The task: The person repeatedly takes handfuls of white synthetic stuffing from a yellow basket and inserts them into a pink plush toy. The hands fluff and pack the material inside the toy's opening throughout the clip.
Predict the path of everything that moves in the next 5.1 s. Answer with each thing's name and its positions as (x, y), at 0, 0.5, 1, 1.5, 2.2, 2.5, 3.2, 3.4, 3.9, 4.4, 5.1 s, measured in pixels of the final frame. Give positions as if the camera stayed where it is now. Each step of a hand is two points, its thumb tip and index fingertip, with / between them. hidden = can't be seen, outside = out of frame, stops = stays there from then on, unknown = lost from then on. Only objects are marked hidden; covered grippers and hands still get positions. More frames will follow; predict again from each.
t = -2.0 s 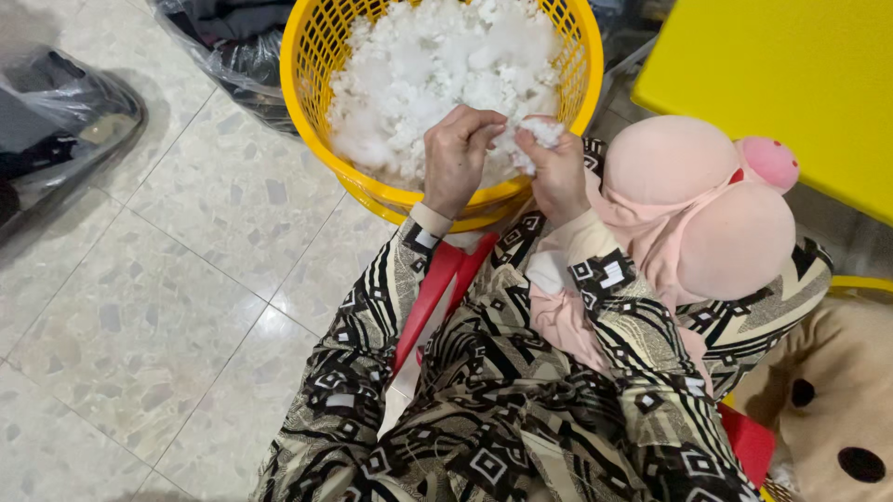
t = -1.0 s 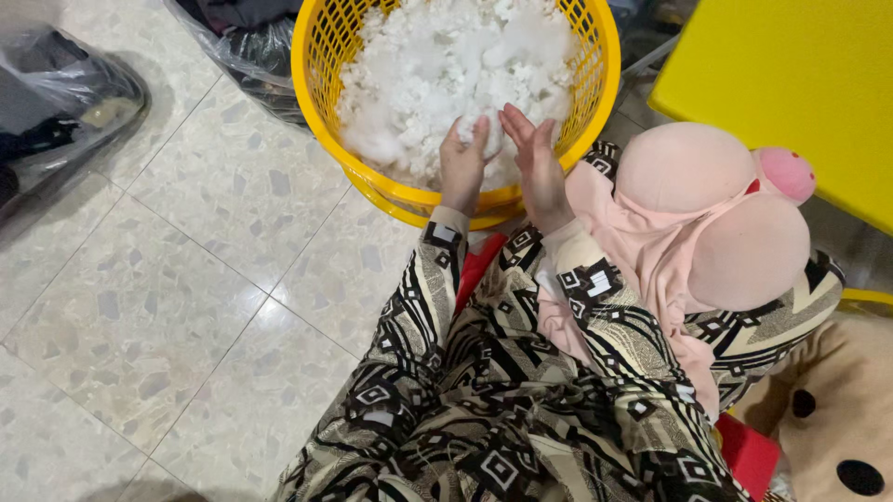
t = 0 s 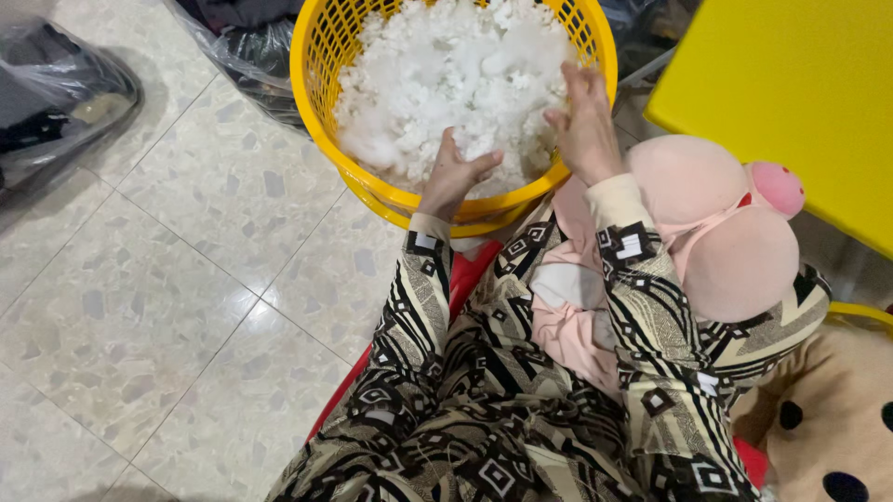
clump of white stuffing: (473, 144) (504, 154) (483, 143) (503, 145) (468, 135) (490, 137) (506, 143) (555, 126) (513, 138) (559, 136) (507, 136)
left hand: (500, 153)/(476, 129) (511, 162)/(519, 151) (499, 157)/(472, 132) (507, 166)/(493, 135) (461, 121)/(447, 117) (470, 120)/(478, 106) (418, 107)/(436, 115) (405, 95)/(412, 88) (509, 146)/(510, 118) (428, 101)/(428, 96) (514, 145)/(511, 116)
right hand: (556, 104)/(567, 65) (525, 129)/(524, 124) (590, 86)/(592, 65) (507, 160)/(505, 116) (522, 121)/(542, 75) (495, 135)/(498, 117) (505, 143)/(512, 135) (545, 129)/(554, 113) (512, 158)/(521, 126) (555, 136)/(563, 130) (524, 151)/(531, 138)

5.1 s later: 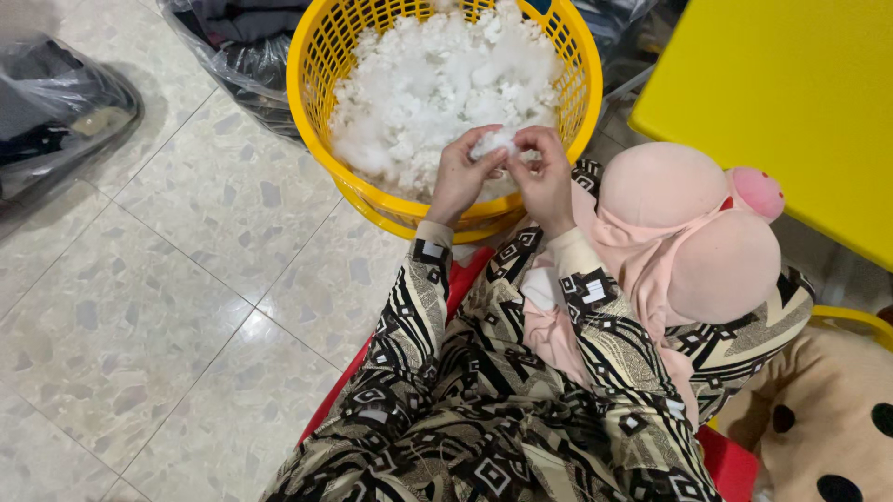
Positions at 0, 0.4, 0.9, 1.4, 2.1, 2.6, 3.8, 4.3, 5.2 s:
pink plush pig toy: (663, 251) (663, 251) (663, 251) (663, 251) (663, 251) (663, 251) (664, 277) (655, 268) (673, 224)
clump of white stuffing: (497, 144) (495, 142) (500, 154) (452, 143) (495, 158) hidden hidden hidden hidden
clump of white stuffing: hidden hidden hidden hidden hidden hidden (616, 342) (673, 341) (622, 212)
left hand: (504, 152)/(500, 124) (505, 148)/(501, 113) (501, 169)/(471, 92) (469, 148)/(455, 132) (496, 157)/(498, 151) (465, 138)/(423, 95) (598, 365)/(633, 281) (590, 367)/(611, 277) (645, 244)/(647, 195)
right hand: (513, 157)/(519, 144) (513, 155)/(516, 147) (512, 147)/(512, 138) (550, 130)/(566, 94) (513, 152)/(515, 145) (534, 139)/(562, 84) (613, 361)/(621, 324) (703, 341)/(712, 321) (667, 269)/(701, 241)

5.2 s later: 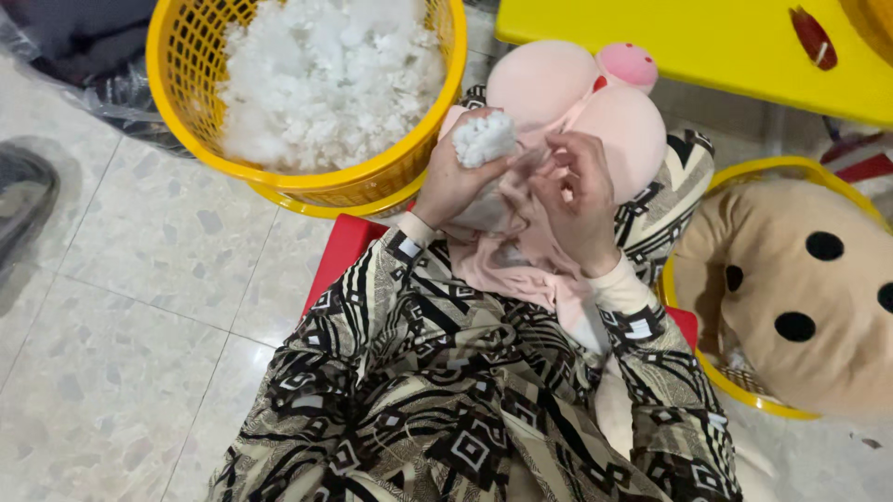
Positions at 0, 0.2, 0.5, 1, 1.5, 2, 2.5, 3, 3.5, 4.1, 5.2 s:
clump of white stuffing: (483, 139) (427, 113) (359, 94) (285, 52) (282, 72) (293, 40) (371, 25) (339, 44) (369, 27) (354, 38) (315, 46)
left hand: (514, 164)/(500, 115) (454, 129)/(439, 81) (387, 88)/(387, 73) (281, 56)/(294, 57) (235, 62)/(254, 50) (299, 56)/(279, 43) (197, 57)/(191, 56) (328, 33)/(320, 16) (200, 32)/(195, 28) (338, 37)/(334, 19) (339, 51)/(306, 23)
right hand: (535, 181)/(548, 142) (430, 126)/(424, 74) (353, 69)/(348, 60) outside (344, 22)/outside (310, 53)/(291, 15) (361, 29)/(361, 1) (341, 48)/(332, 11) (361, 28)/(357, 11) (362, 35)/(352, 9) (356, 24)/outside

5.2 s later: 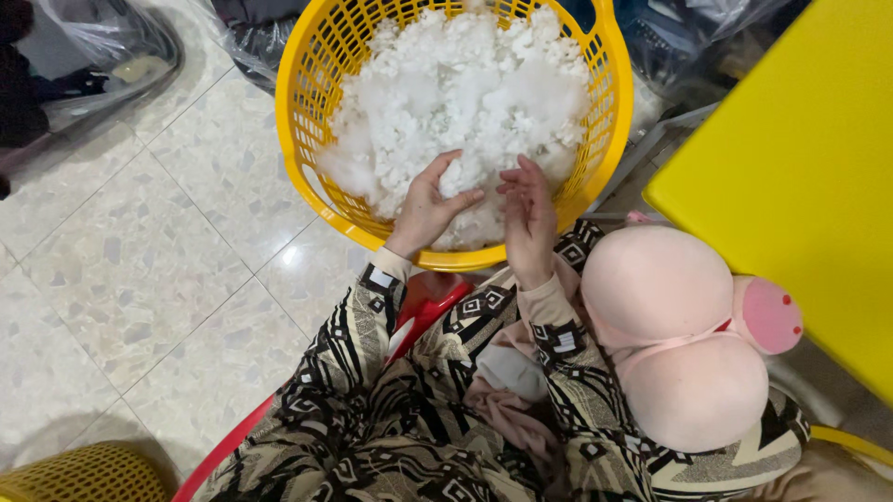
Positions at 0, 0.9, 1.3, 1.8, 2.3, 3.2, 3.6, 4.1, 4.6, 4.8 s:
clump of white stuffing: (462, 177) (418, 162) (429, 167) (444, 163) (406, 161) (415, 169) (463, 170) (496, 181) (522, 173) (494, 170)
left hand: (481, 194)/(465, 153) (428, 147)/(422, 132) (424, 143)/(430, 138) (460, 170)/(457, 156) (404, 138)/(402, 130) (403, 141)/(410, 135) (440, 150)/(441, 146) (434, 151)/(431, 146) (427, 140)/(415, 112) (466, 167)/(464, 142)
right hand: (510, 191)/(520, 155) (538, 152)/(547, 132) (484, 184)/(518, 122) (484, 170)/(488, 165) (526, 130)/(542, 102) (567, 132)/(570, 119) (459, 170)/(480, 128) (483, 180)/(490, 167) (509, 178)/(512, 159) (489, 190)/(496, 151)

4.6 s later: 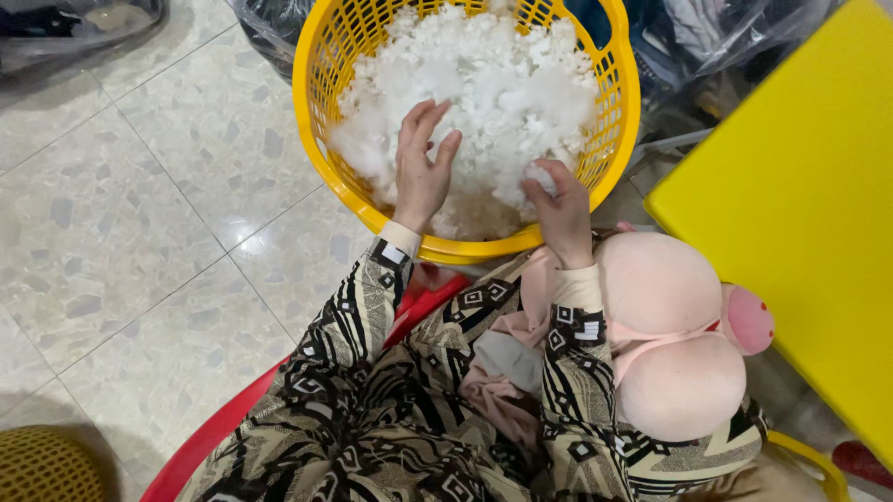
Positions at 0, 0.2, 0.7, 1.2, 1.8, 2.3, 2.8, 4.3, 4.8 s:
clump of white stuffing: (539, 179) (516, 172) (562, 176) (519, 172) (490, 161) (463, 154) (505, 162) (506, 187) (504, 189)
left hand: (457, 133)/(448, 104) (490, 164)/(493, 140) (413, 112)/(410, 109) (508, 173)/(501, 138) (506, 171)/(504, 159) (477, 157)/(469, 124) (500, 170)/(503, 148) (501, 199)/(506, 180) (498, 201)/(504, 185)
right hand: (526, 182)/(531, 164) (509, 190)/(520, 153) (548, 169)/(550, 159) (566, 172)/(529, 146) (527, 183)/(530, 178) (552, 165)/(599, 117) (512, 172)/(522, 151) (554, 163)/(555, 162) (564, 160)/(566, 160)

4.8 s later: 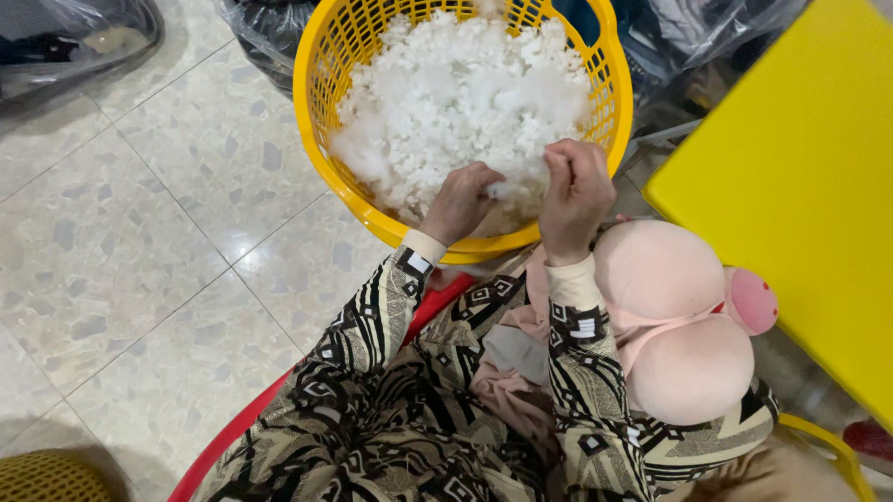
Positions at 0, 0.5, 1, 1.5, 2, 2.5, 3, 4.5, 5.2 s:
clump of white stuffing: (500, 187) (480, 167) (510, 175) (526, 176) (530, 181) (546, 185) (532, 183) (508, 180) (534, 199)
left hand: (495, 199)/(500, 182) (497, 173)/(470, 144) (501, 175)/(503, 163) (401, 132)/(370, 95) (483, 162)/(486, 158) (460, 137)/(447, 106) (498, 172)/(500, 171) (508, 199)/(505, 163) (439, 128)/(437, 121)
right hand: (556, 153)/(558, 153) (529, 171)/(558, 129) (502, 189)/(502, 172) (516, 180)/(515, 173) (531, 174)/(527, 175) (545, 173)/(540, 171) (535, 173)/(536, 170) (506, 202)/(515, 192) (528, 196)/(537, 190)

